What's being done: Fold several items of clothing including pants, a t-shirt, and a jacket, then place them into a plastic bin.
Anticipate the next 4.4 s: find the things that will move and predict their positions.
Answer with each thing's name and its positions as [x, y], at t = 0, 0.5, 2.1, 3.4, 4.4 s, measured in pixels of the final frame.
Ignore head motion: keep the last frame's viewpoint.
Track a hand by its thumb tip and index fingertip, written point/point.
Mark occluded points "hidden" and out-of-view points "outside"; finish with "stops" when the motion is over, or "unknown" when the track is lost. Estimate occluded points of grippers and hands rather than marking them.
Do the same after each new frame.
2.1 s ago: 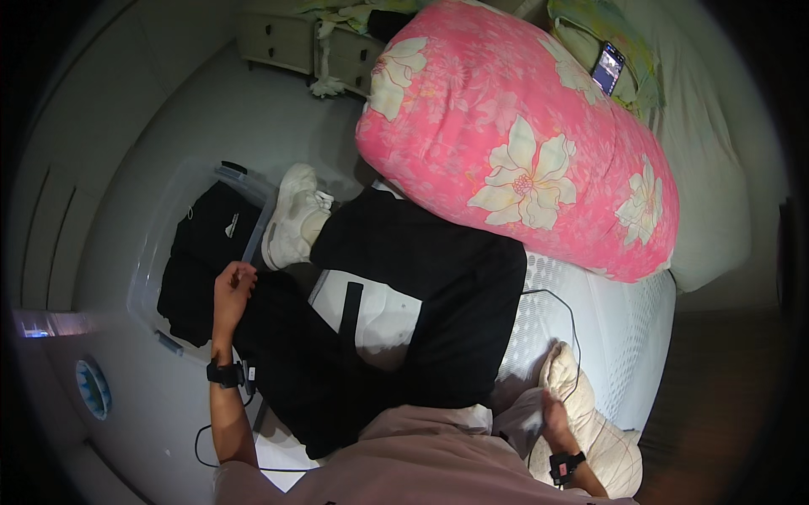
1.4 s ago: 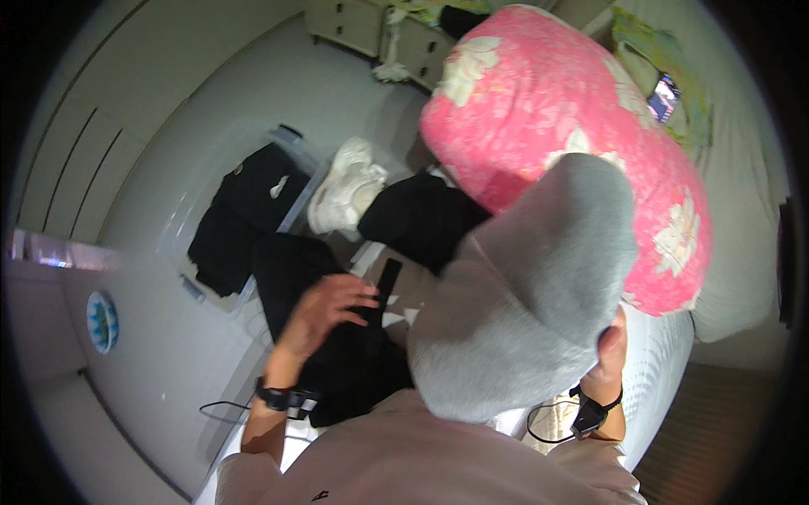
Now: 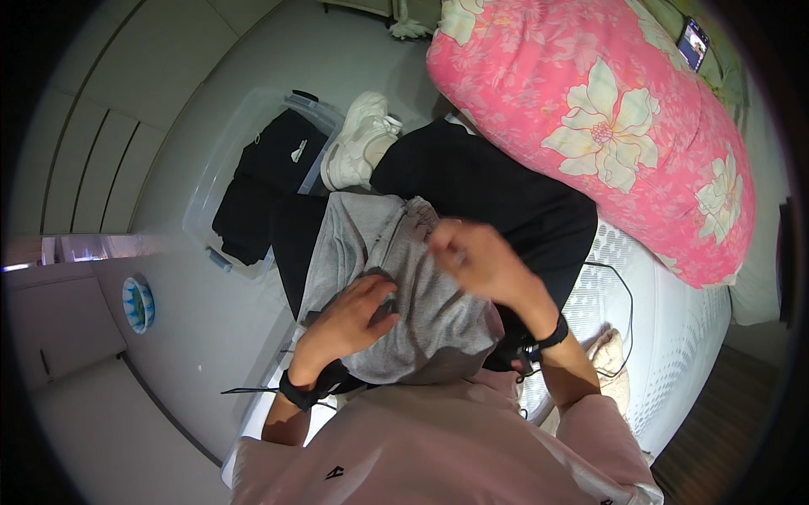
gray sweatpants: [404, 288] [406, 288] [76, 72] [384, 190] [362, 191]
left hand: [395, 314]/[393, 285] [372, 282]/[372, 255] [28, 224]/[33, 181] [322, 313]/[328, 300] [374, 298]/[383, 270]
right hand: [442, 253]/[436, 246] [446, 275]/[449, 258] outside [512, 256]/[505, 241] [414, 282]/[392, 269]

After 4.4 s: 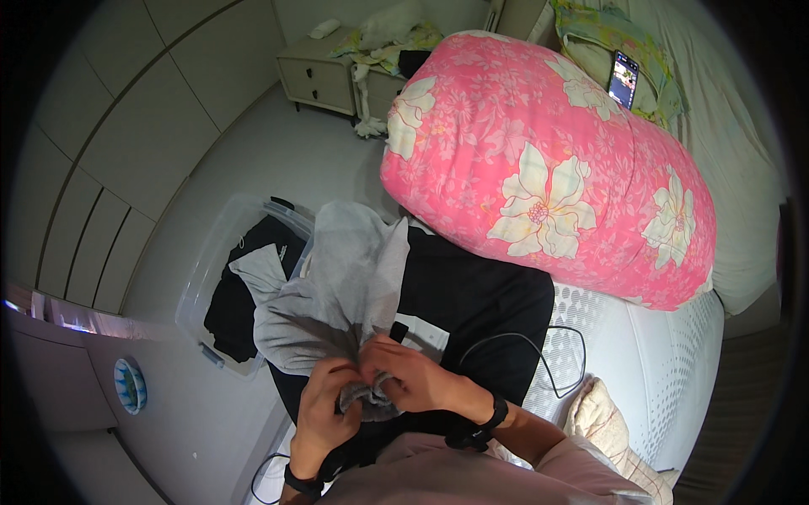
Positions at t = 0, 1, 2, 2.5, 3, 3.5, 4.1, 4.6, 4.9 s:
gray sweatpants: [335, 309] [332, 303] [332, 303] [331, 304] [331, 304] [331, 302] [338, 296] [360, 300] [357, 294]
left hand: [355, 395]/[359, 373] [356, 402]/[379, 369] [350, 389]/[355, 369] stops
right hand: [388, 380]/[367, 371] [371, 379]/[345, 341] [367, 415]/[359, 359] [371, 406]/[360, 358] [374, 407]/[360, 359] [374, 406]/[360, 358] [375, 377]/[375, 327] [403, 400]/[389, 347] [435, 400]/[414, 354]

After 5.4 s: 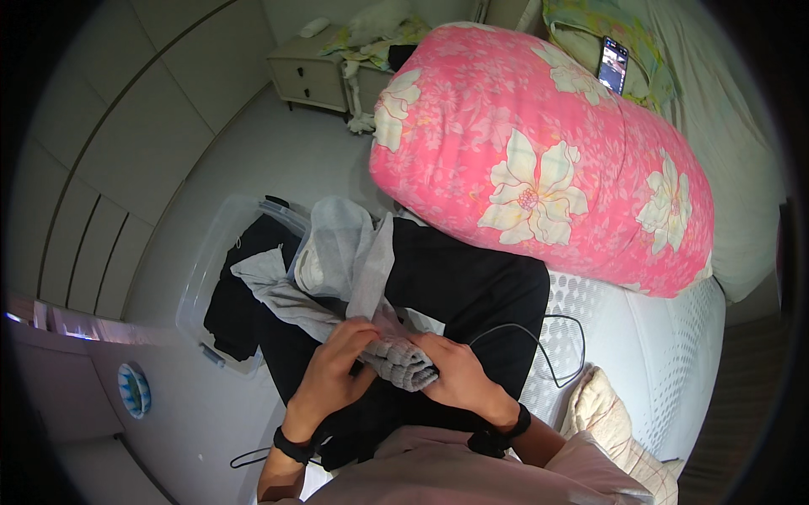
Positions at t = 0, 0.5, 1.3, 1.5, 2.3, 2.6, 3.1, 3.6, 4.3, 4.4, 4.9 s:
gray sweatpants: [360, 303] [363, 305] [355, 314] [359, 310] [366, 316] [360, 308] [204, 327] [170, 497] [344, 363] [343, 366] [352, 361]
left hand: [368, 364]/[377, 332] [330, 341]/[341, 311] [300, 310]/[308, 302] [325, 302]/[332, 293] [342, 318]/[364, 299] [329, 312]/[338, 295] [110, 360]/[78, 361] unknown
right hand: [419, 372]/[409, 336] [418, 366]/[406, 339] [409, 394]/[391, 367] [409, 398]/[390, 370] [407, 400]/[389, 373] [440, 358]/[429, 328] [289, 314]/[253, 220] [153, 436]/[115, 399] [404, 340]/[389, 309] [399, 341]/[384, 310] [420, 329]/[406, 301]

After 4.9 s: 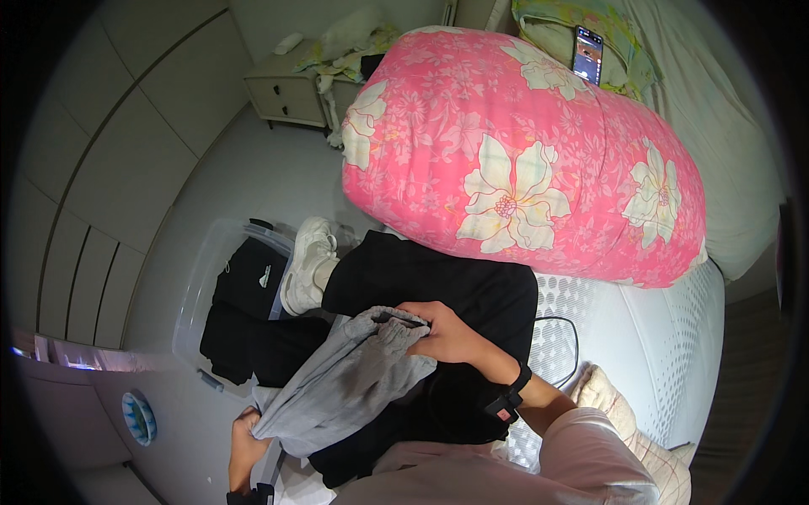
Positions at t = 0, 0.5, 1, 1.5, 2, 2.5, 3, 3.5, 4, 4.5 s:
gray sweatpants: [341, 381] [344, 383] [349, 376] [398, 360] [464, 327] [467, 331] [461, 336] [455, 336] [456, 335] [466, 339]
left hand: [273, 424]/[261, 427] [286, 446]/[282, 432] [259, 420]/[256, 420] [248, 341]/[255, 328] [245, 345]/[249, 338] [225, 351]/[227, 355] [247, 367]/[247, 367] [243, 352]/[245, 351] [241, 349]/[239, 346] [244, 328]/[244, 322]
right hand: [404, 348]/[388, 321] [398, 349]/[384, 325] [403, 352]/[385, 328] [520, 355]/[488, 283] [661, 276]/[659, 248] [666, 290]/[664, 268] [659, 288]/[656, 270] [659, 276]/[655, 261] [660, 271]/[654, 254] [690, 296]/[685, 278]

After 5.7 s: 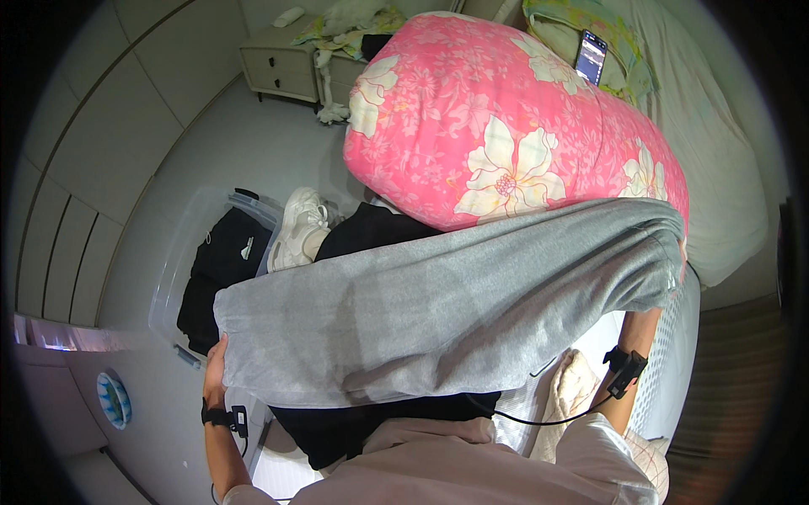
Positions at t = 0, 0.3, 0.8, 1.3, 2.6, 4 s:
gray sweatpants: [449, 309] [448, 312] [445, 308] [441, 307] [441, 325] [410, 335]
left hand: [222, 331]/[235, 331] [208, 331]/[220, 330] [231, 337]/[246, 332] [223, 348]/[234, 344] [202, 342]/[195, 304] [323, 329]/[323, 318]
right hand: [670, 263]/[661, 251] [673, 264]/[663, 251] [673, 247]/[661, 234] [662, 237]/[648, 221] [685, 276]/[670, 273] [503, 307]/[508, 295]

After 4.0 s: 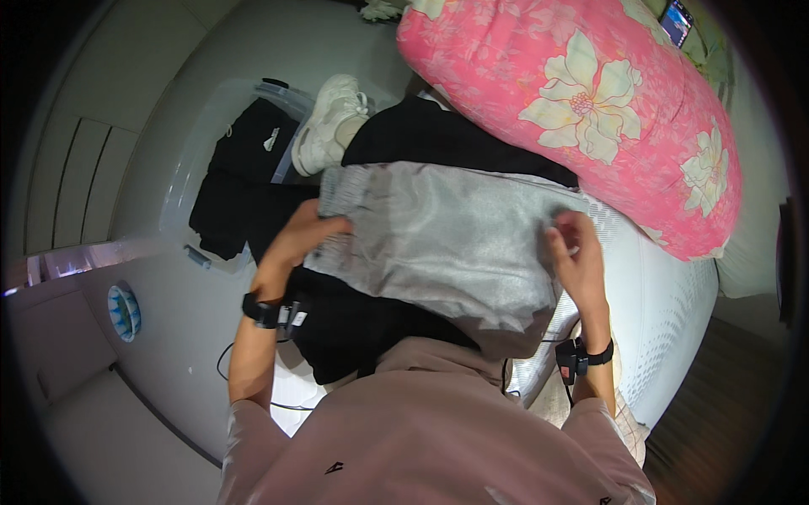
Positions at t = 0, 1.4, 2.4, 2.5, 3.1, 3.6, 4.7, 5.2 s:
gray sweatpants: [442, 244] [353, 260] [261, 274] [249, 270] [208, 141] [258, 134] stops
left hand: [348, 225]/[349, 213] [238, 298]/[226, 267] [212, 298]/[219, 291] [203, 296]/[213, 288] [186, 165]/[192, 164] [225, 163]/[236, 163] [291, 393]/[290, 397] [300, 385]/[302, 390]
right hand: [549, 234]/[556, 222] [453, 197]/[446, 178] [538, 204]/[530, 197] [555, 204]/[548, 197] [568, 217]/[562, 212] [566, 251]/[557, 250] [529, 338]/[531, 352] [528, 343]/[530, 352]

